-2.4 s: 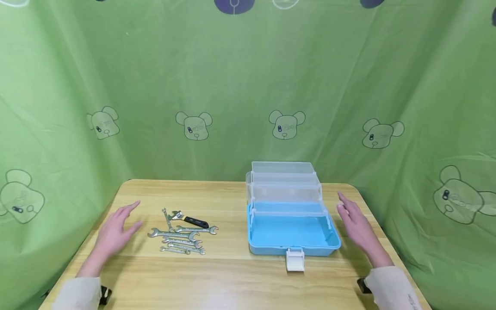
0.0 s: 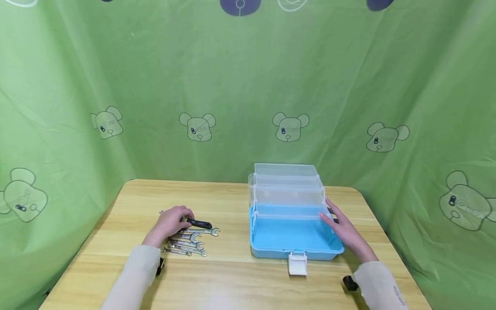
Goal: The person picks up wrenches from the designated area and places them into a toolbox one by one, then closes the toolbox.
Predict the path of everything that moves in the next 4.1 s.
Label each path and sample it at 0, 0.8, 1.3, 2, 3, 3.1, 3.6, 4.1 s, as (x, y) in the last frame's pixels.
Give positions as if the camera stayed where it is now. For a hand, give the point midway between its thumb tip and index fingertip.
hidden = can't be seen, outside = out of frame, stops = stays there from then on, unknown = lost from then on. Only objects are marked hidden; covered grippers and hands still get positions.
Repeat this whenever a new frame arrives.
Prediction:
adjustable wrench with black handle: (194, 222) (197, 215) (205, 206) (233, 204) (253, 203) stops
left hand: (205, 221) (209, 214) (217, 207) (243, 204) (263, 203) (263, 204) (262, 202) (258, 201)

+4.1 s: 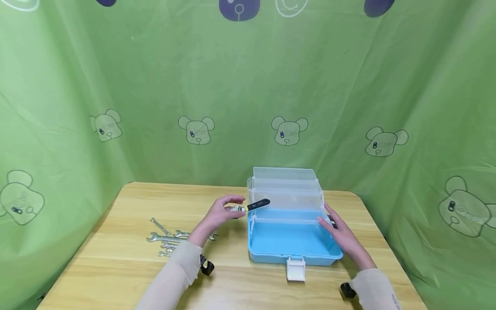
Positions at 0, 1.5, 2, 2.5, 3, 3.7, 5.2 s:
adjustable wrench with black handle: (250, 207) (256, 207) (269, 203) (272, 203) (277, 204) stops
left hand: (256, 205) (261, 204) (274, 201) (274, 200) (279, 202) stops

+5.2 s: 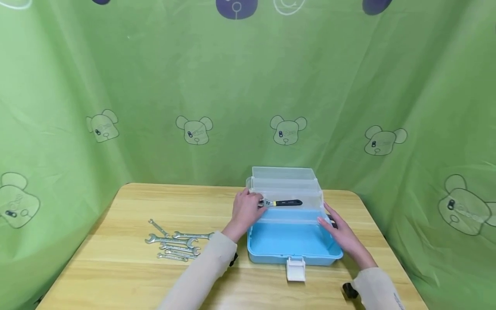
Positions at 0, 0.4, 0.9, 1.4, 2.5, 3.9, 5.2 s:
medium silver open-end wrench: (194, 235) (194, 235) (194, 235) (194, 235) (194, 235) (196, 227) (195, 225)
left hand: (277, 203) (272, 204) (228, 217) (198, 227) (194, 230) (196, 228) (195, 224)

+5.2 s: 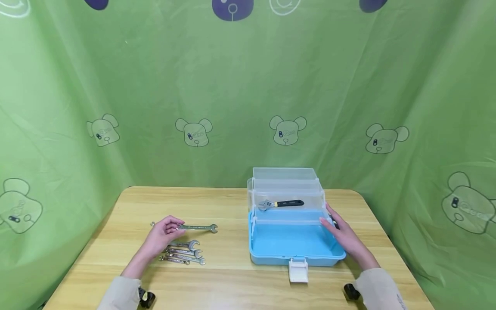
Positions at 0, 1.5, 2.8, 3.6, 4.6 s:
medium silver open-end wrench: (196, 227) (204, 218) (257, 209) (276, 212) (280, 209)
left hand: (197, 226) (199, 218) (256, 208) (273, 211) (278, 211)

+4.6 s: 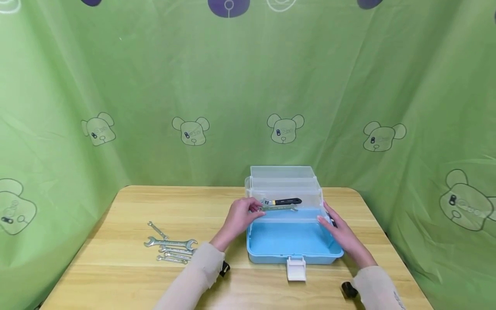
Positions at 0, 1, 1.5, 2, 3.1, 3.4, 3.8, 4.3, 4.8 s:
left hand: (276, 209) (277, 210) (276, 209) (276, 210) (275, 205) (262, 209) (219, 225) (176, 239) (168, 240)

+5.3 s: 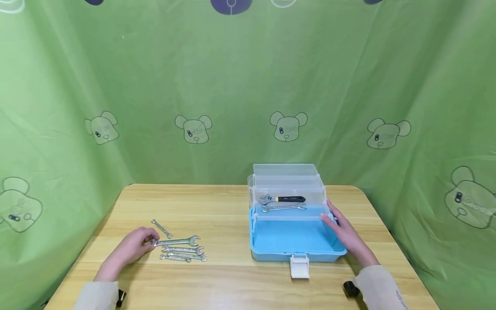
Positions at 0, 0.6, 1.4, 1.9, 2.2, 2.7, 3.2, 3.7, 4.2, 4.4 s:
large silver open-end wrench: (175, 242) (177, 241) (175, 242) (175, 239) (175, 238) (176, 233) (179, 228) (187, 214) (199, 207) (206, 205)
left hand: (171, 242) (170, 245) (171, 247) (173, 243) (172, 236) (172, 232) (175, 227) (180, 215) (189, 210) (197, 208)

